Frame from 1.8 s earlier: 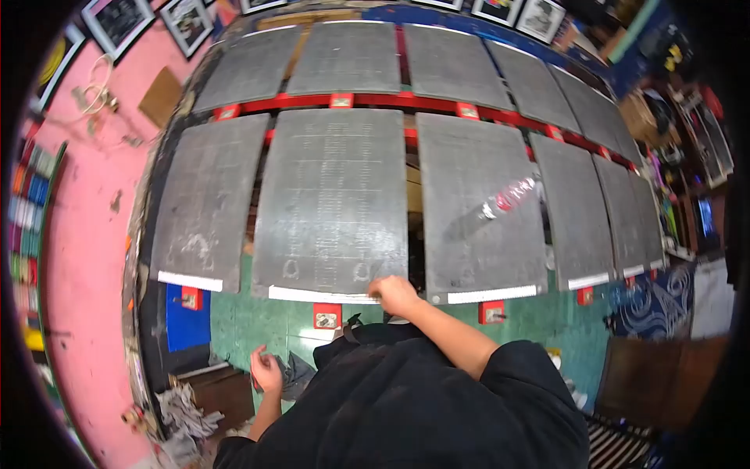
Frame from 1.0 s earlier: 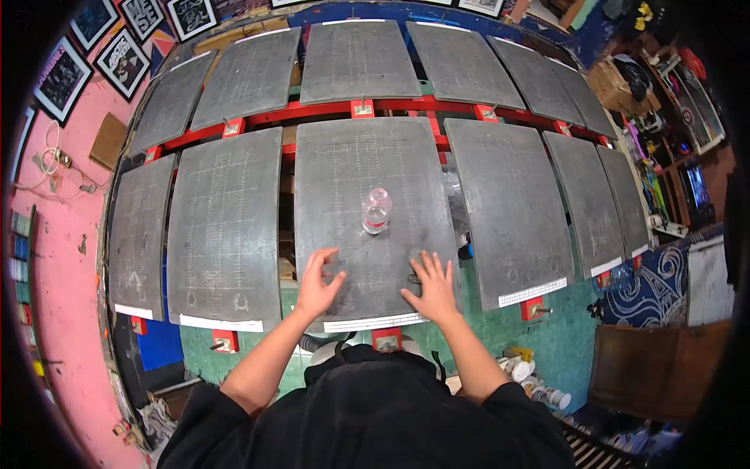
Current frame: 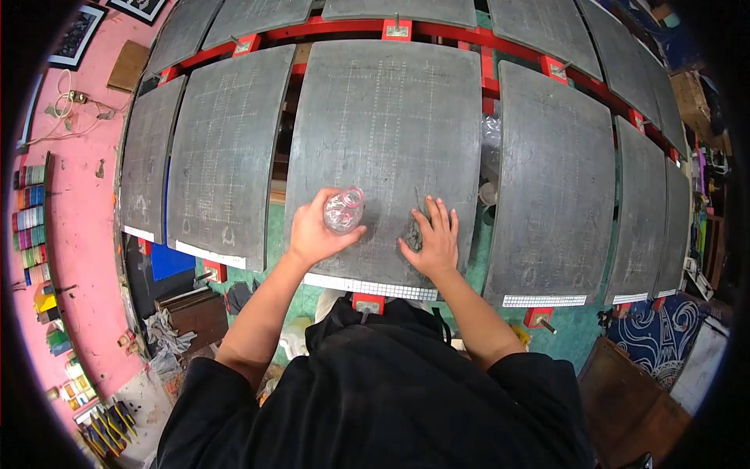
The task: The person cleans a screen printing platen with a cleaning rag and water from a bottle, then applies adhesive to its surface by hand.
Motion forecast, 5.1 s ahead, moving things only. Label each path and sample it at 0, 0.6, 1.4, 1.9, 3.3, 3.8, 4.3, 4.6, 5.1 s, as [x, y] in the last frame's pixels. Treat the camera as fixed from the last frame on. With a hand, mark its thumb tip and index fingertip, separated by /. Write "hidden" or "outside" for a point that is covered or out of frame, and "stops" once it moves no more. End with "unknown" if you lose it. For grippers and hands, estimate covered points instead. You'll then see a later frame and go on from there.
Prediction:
clear plastic water bottle with red label: [343, 211] [340, 237] [346, 217] [336, 175] [382, 134] [412, 141] [575, 222] [580, 230] [561, 219]
small gray cleaning rag: [415, 233] [415, 235] [414, 237] [415, 234] [416, 234] [416, 233] [415, 232] [414, 231] [410, 164]
left hand: [359, 227]/[344, 195] [341, 256]/[329, 228] [343, 240]/[332, 209] [336, 195]/[321, 170] [379, 156]/[365, 122] [417, 162]/[406, 127] [574, 239]/[580, 202] [573, 245]/[582, 215] [548, 253]/[560, 195]

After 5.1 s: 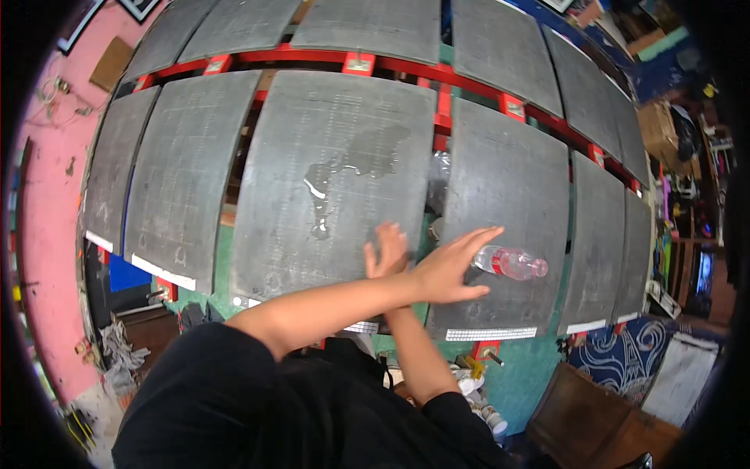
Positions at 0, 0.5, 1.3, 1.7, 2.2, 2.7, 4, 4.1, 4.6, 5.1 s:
small gray cleaning rag: [354, 199] [354, 137] [399, 164] [423, 180] [505, 187] [511, 181] [356, 141] [329, 157] [413, 257] [534, 296]
left hand: [485, 290]/[499, 234] [226, 255]/[213, 240] [250, 231]/[235, 215] stops
right hand: [364, 248]/[378, 228] [349, 133]/[358, 113] [302, 209]/[288, 203] [447, 162]/[436, 156] [526, 174]/[527, 186] [505, 175]/[521, 176] [350, 143]/[357, 126] [326, 165]/[326, 151] [411, 263]/[412, 247] [547, 282]/[545, 286]

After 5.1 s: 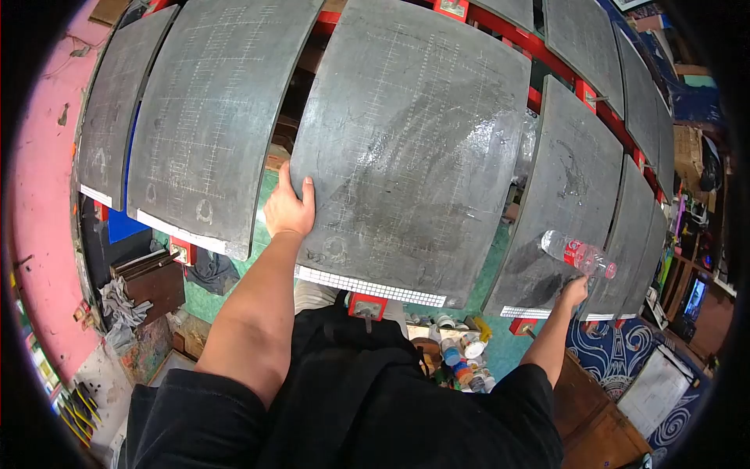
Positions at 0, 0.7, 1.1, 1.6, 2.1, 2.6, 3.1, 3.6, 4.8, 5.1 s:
small gray cleaning rag: [571, 281] [549, 272] [436, 225] [452, 208] [462, 191] [441, 167] [464, 112] [481, 68] [456, 55] [473, 58]
right hand: [586, 273]/[581, 275] [543, 260]/[551, 267] [438, 224]/[454, 210] [453, 211]/[463, 203] [454, 216]/[462, 205] [433, 177]/[442, 141] [360, 79]/[360, 50] [474, 68]/[489, 49] [456, 59]/[461, 37] [395, 34]/[410, 20]

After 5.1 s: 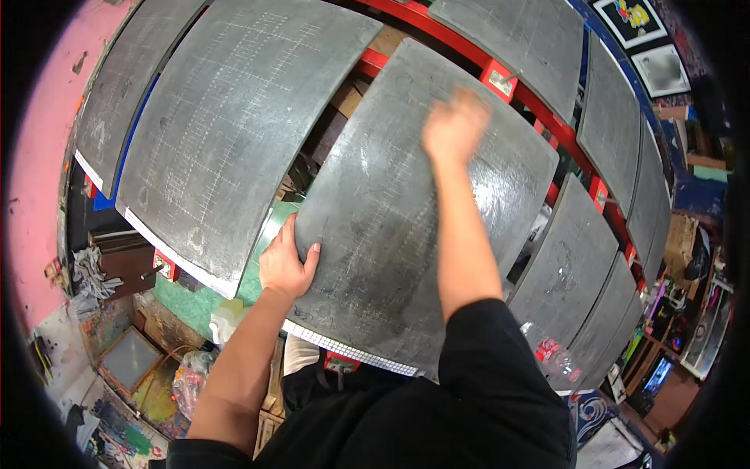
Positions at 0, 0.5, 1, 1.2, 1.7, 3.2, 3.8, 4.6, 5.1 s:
small gray cleaning rag: [507, 147] [530, 155] [411, 127] [505, 129] [380, 169] [384, 139] [385, 138] [404, 56] hidden
right hand: [439, 105]/[459, 92] [515, 156]/[529, 140] [406, 140]/[410, 106] [487, 133]/[500, 108] [372, 181]/[371, 146] [384, 152]/[379, 115] [389, 152]/[385, 114] [401, 69]/[411, 43] [488, 121]/[510, 110]

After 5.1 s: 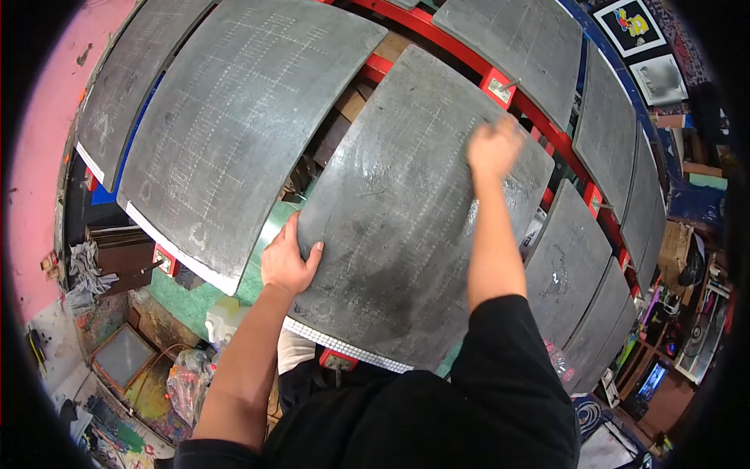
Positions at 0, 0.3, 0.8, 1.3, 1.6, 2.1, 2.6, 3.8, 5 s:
small gray cleaning rag: hidden hidden hidden hidden hidden hidden [445, 84] [445, 207] hidden
left hand: [317, 246]/[298, 213] [317, 245]/[297, 212] [317, 246]/[296, 214] [317, 247]/[295, 213] [318, 246]/[296, 211] [318, 246]/[296, 210] [317, 245]/[297, 211] [302, 242]/[296, 213] [288, 238]/[298, 212]
right hand: [487, 127]/[508, 117] [444, 136]/[453, 112] [469, 127]/[481, 105] [509, 143]/[525, 132] [387, 142]/[400, 113] [457, 153]/[473, 128] [439, 87]/[458, 71] [435, 218]/[451, 191] unknown

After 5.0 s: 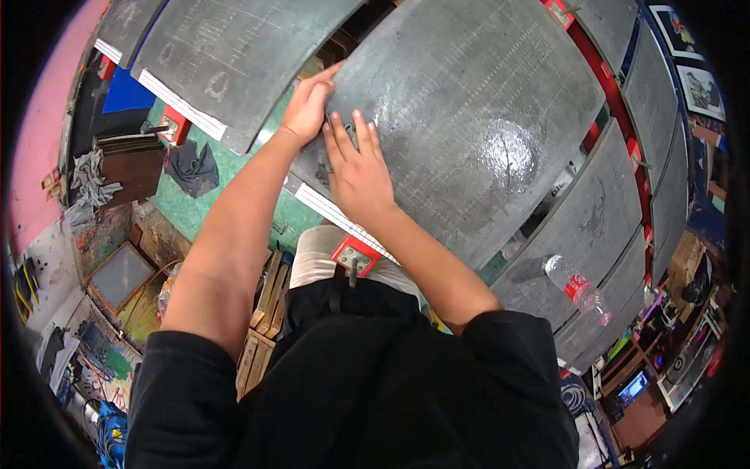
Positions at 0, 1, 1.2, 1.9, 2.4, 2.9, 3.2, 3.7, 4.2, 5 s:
small gray cleaning rag: hidden [377, 227] [381, 225] [393, 219] [401, 215] [416, 230] [424, 232] [437, 235] [427, 222] [410, 201]
left hand: [327, 83]/[342, 65] [275, 174]/[288, 175] [276, 175]/[285, 180] [268, 161]/[289, 152] [267, 163]/[290, 158] [263, 168]/[286, 165] [263, 166]/[285, 163] [262, 168]/[284, 165] stops

